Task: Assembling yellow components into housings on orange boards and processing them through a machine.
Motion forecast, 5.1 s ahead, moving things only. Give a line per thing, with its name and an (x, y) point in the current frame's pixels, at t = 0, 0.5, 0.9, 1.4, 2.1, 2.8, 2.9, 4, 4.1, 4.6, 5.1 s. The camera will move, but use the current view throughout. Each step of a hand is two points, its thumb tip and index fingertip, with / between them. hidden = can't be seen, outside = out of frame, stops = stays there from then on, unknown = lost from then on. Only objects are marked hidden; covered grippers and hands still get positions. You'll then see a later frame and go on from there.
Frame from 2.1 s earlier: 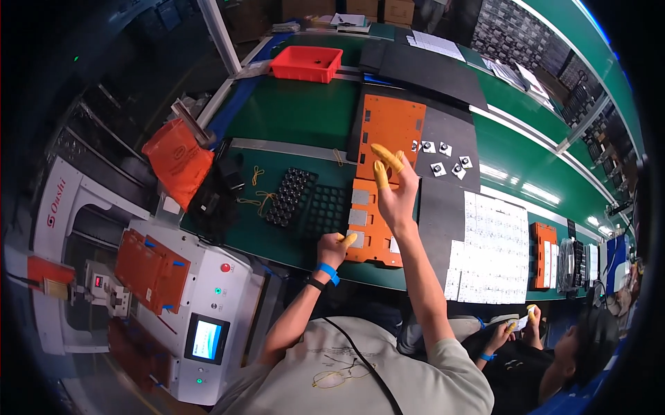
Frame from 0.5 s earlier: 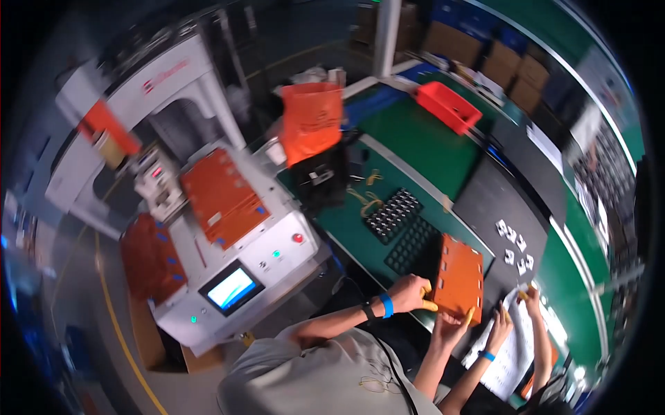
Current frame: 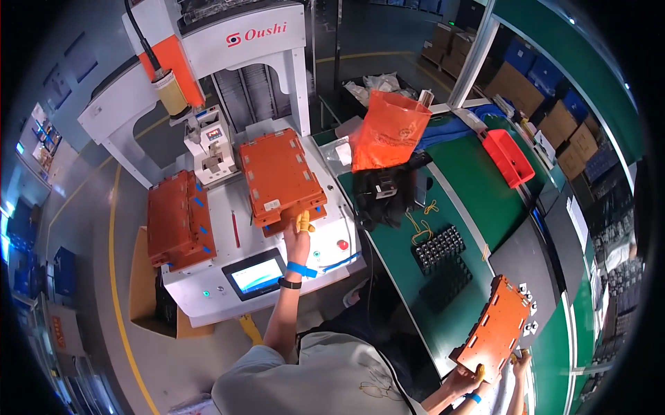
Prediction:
orange hinged fixture board: (495, 327) (483, 287) (421, 250) (334, 178) (276, 177) (282, 173) (279, 175) (277, 166) stops
orange hinged fixture board: (281, 174) (275, 175) (262, 169) (198, 294) (210, 292) (217, 290) (218, 295) (413, 302) (438, 316) (471, 322) (472, 323)
left hand: (303, 219)/(307, 218) (302, 192)/(300, 195) (234, 187)/(244, 182) (178, 342)/(173, 311) (199, 333)/(193, 307) (201, 336)/(196, 307) (203, 341)/(198, 312) (355, 294)/(378, 279) (388, 303)/(406, 291) (453, 312)/(461, 307) (445, 315)/(446, 315)
right hand: (512, 356)/(516, 349) (485, 342)/(490, 328) (439, 302)/(440, 275) (378, 205)/(364, 191) (285, 190)/(284, 183) (279, 207)/(278, 210) (288, 221)/(295, 226) (372, 324)/(379, 315) (378, 313)/(388, 303) (445, 390)/(456, 387) (440, 334)/(464, 318)

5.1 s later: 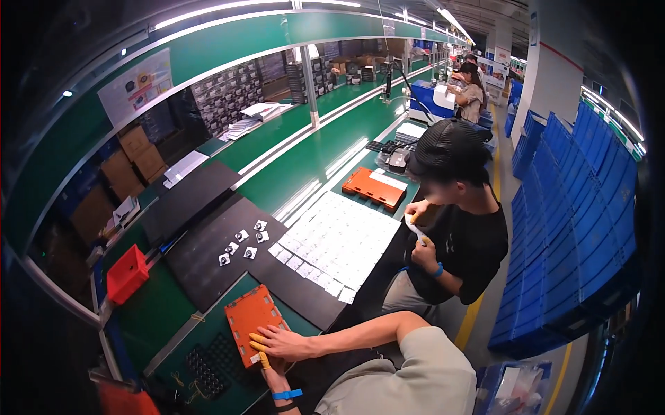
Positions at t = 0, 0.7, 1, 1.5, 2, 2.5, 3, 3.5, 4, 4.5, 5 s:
square plate with black housing: hidden hidden hidden (249, 306) (245, 279) (260, 304) (228, 219) (232, 220) stops
left hand: (258, 354)/(262, 345) (273, 369)/(256, 367) (273, 370)/(259, 370) (274, 370)/(258, 369) (238, 349)/(229, 348) (233, 329)/(230, 333) (236, 338)/(232, 339) (236, 333)/(235, 337) (232, 335)/(232, 336) (231, 335)/(231, 335) (227, 326)/(228, 326)
right hand: (277, 354)/(250, 342) (284, 352)/(260, 349) (282, 354)/(261, 344) (209, 273)/(211, 261) (240, 280)/(246, 270) (258, 296)/(264, 295) (231, 216)/(234, 217) (234, 220)/(238, 220) (246, 317)/(255, 315) stops

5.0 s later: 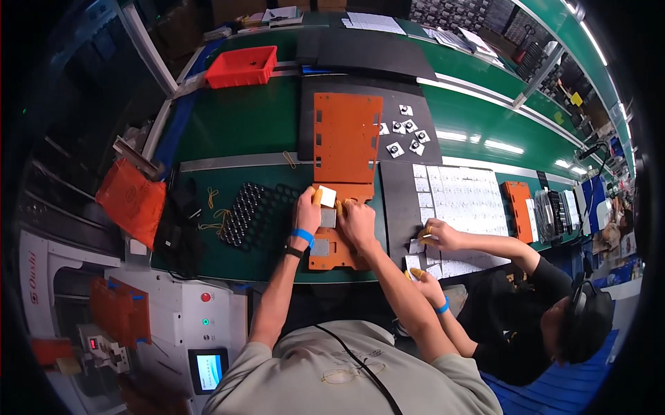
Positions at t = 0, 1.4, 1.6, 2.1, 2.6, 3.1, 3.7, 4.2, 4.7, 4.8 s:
square plate with black housing: (326, 196) hidden hidden (310, 138) stops
square plate with black housing: hidden hidden hidden hidden (361, 242) (367, 230) (375, 142) (373, 147) stops
square plate with black housing: (321, 248) (321, 248) (321, 248) (318, 248) (316, 245) (326, 244) (333, 242) (355, 239) (393, 144) (392, 141)
left hand: (314, 194)/(314, 194) (296, 131)/(293, 130) (286, 144)/(282, 152) (310, 246)/(299, 243) (308, 240)/(300, 243) (314, 234)/(315, 239) (331, 248)/(329, 253) (353, 245)/(352, 251) (328, 239)/(339, 250) (318, 242)/(328, 252)
right hand: (341, 208)/(348, 210) (331, 205)/(339, 212) (337, 203)/(343, 209) (357, 238)/(375, 233) (362, 243)/(369, 245) (369, 227)/(376, 229) (377, 149)/(380, 148) (364, 223)/(364, 219) (402, 147)/(401, 151) (401, 137)/(402, 143)

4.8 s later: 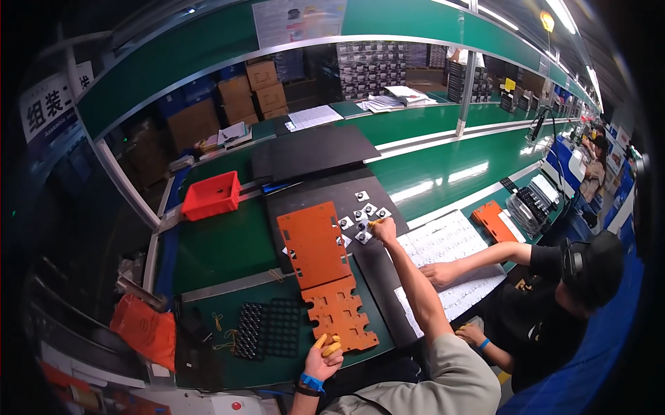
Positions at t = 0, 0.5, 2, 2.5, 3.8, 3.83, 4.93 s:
stack of white square plates: hidden hidden (375, 288) (395, 274) (365, 325) (365, 324) (343, 326)
left hand: (323, 335)/(334, 340) (333, 346)/(330, 359) (351, 334)/(351, 345) (339, 312)/(344, 318) (360, 306)/(373, 312) (358, 307)/(371, 314) (337, 309)/(347, 315)
right hand: (368, 221)/(371, 225) (372, 247)/(378, 247) (375, 296)/(376, 287) (398, 276)/(397, 273) (400, 333)/(396, 316) (409, 335)/(404, 316) (362, 262)/(382, 243)

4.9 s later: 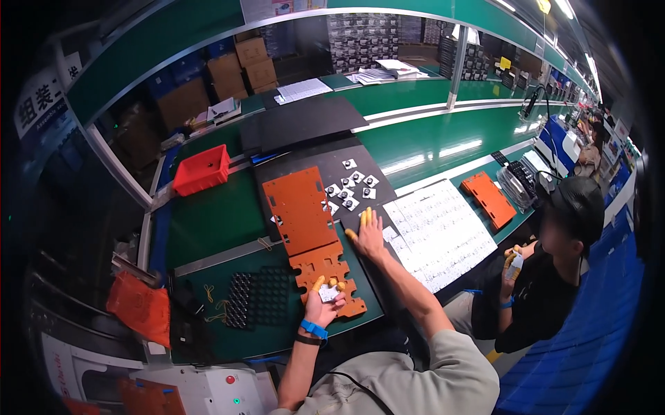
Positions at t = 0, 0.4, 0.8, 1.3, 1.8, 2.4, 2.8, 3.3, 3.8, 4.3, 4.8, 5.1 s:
stack of white square plates: (328, 294) (331, 298) (327, 297) (304, 315) (282, 331) (271, 350) (260, 339) (260, 338) (264, 336) (285, 320) (290, 326) (268, 345)
small black round housing: hidden hidden hidden hidden hidden (247, 264) (254, 322) (269, 328) (271, 326) hidden hidden hidden
left hand: (321, 276)/(331, 282) (323, 282)/(333, 287) (318, 282)/(330, 282) (308, 281)/(320, 275) (270, 326)/(278, 317) (263, 347)/(269, 335) (254, 339)/(261, 325) (270, 338)/(258, 319) (278, 332)/(263, 316) (289, 316)/(290, 307) (277, 321)/(287, 311) (257, 341)/(266, 332)
right hand: (346, 230)/(365, 210) (350, 242)/(348, 233) (358, 234)/(353, 226) (312, 295)/(312, 280) (257, 301)/(255, 294) (253, 272)/(251, 268) (262, 324)/(256, 314) (279, 330)/(271, 322) (286, 336)/(271, 324) (344, 253)/(350, 252) (345, 254)/(356, 256) (287, 274)/(300, 271)

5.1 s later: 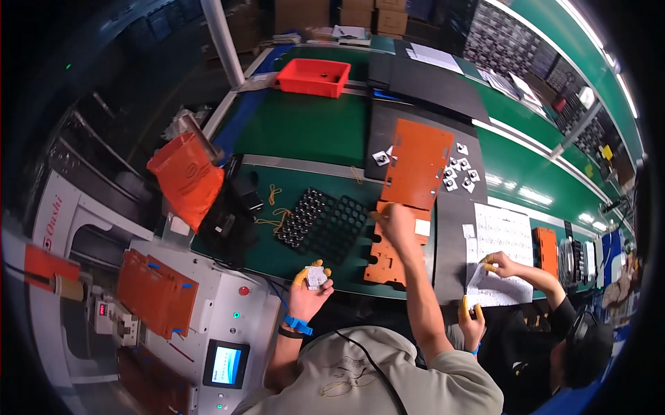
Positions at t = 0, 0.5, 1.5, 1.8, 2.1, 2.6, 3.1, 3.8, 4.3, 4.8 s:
stack of white square plates: (315, 277) (307, 291) (324, 274) (323, 274) (336, 267) (351, 268) (340, 277) (306, 289) (317, 278) (321, 275)
small black round housing: hidden hidden hidden hidden hidden hidden hidden hidden (338, 205) (330, 258)
left hand: (306, 268)/(320, 262) (296, 279)/(316, 273) (327, 270)/(335, 261) (328, 270)/(335, 266) (349, 264)/(348, 257) (361, 263)/(365, 260) (337, 266)/(349, 258) (297, 279)/(313, 273) (306, 268)/(327, 268) (316, 265)/(331, 259)
right hand: (372, 216)/(384, 220) (328, 205)/(328, 195) (345, 270)/(341, 260) (351, 277)/(345, 263) (356, 278)/(359, 263) (428, 247)/(427, 253) (424, 238)/(430, 237) (322, 211)/(321, 203) (337, 212)/(338, 205) (333, 267)/(337, 255)

